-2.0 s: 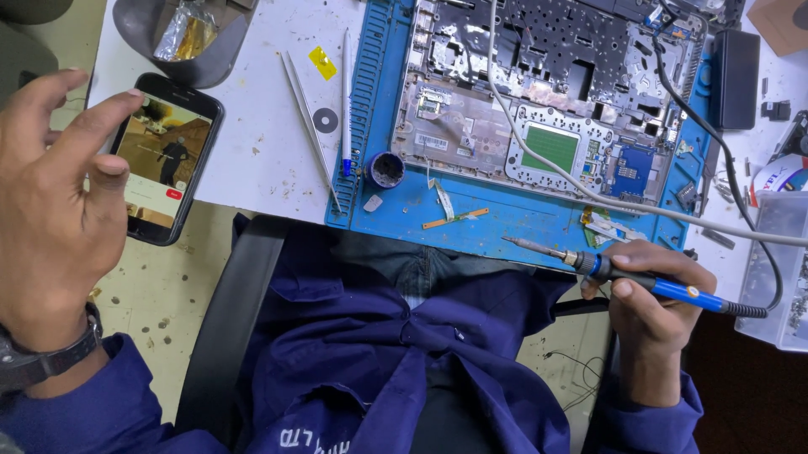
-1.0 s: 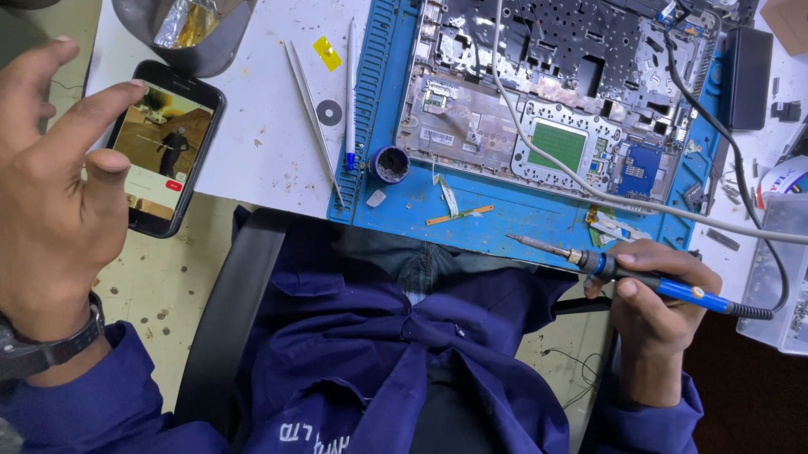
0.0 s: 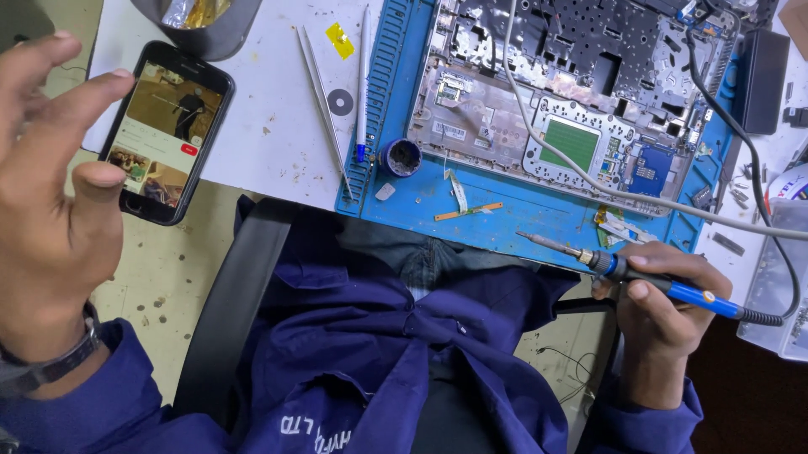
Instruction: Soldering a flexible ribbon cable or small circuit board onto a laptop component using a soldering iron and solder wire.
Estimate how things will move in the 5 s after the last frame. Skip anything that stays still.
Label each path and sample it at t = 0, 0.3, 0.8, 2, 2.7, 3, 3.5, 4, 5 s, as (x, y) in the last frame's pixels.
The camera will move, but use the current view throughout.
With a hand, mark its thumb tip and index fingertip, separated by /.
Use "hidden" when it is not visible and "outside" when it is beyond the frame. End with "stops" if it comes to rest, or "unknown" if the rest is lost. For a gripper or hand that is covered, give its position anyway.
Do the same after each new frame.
blue-handled soldering iron: (644, 277) (647, 281) (645, 279) (642, 278) (637, 276) (635, 259) (602, 253) (584, 255) (579, 255)
left hand: (114, 179)/(124, 79) (141, 192)/(92, 89) (128, 203)/(108, 95) (70, 140)/(77, 75) (497, 278)/(510, 276) (448, 221)/(480, 220) (467, 222)/(453, 227) (467, 220)/(442, 227) (454, 214)/(430, 240)
right hand: (627, 284)/(630, 261) (632, 285)/(635, 263) (629, 287)/(632, 262) (625, 285)/(631, 261) (602, 282)/(626, 263) (638, 272)/(636, 250) (584, 256)/(587, 237) (566, 255)/(573, 240) (560, 256)/(571, 243)

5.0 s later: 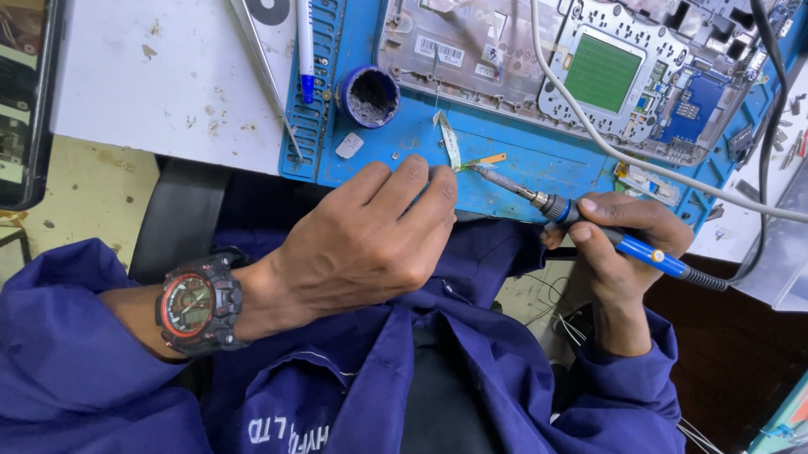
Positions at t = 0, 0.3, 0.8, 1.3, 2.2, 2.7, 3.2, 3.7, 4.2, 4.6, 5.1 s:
blue-handled soldering iron: (595, 224) (595, 225) (593, 226) (602, 229) (601, 233) (596, 238) (587, 255) (582, 255) (582, 254) (601, 239) (595, 237)
left hand: (443, 187)/(411, 219) (449, 187)/(413, 216) (438, 174)/(419, 200) (443, 164)/(435, 188) (497, 161)/(507, 171) (502, 153)/(502, 163) (506, 156)/(502, 161) (503, 155)/(502, 161) (501, 153)/(500, 162) (503, 156)/(498, 162) (502, 154)/(493, 164)
right hand: (572, 226)/(586, 208) (576, 229)/(589, 210) (575, 232)/(588, 213) (589, 229)/(596, 210) (584, 230)/(588, 215) (576, 237)/(585, 224) (553, 252)/(578, 242) (551, 256)/(572, 246) (552, 254)/(572, 245) (582, 233)/(590, 222) (577, 235)/(587, 220)

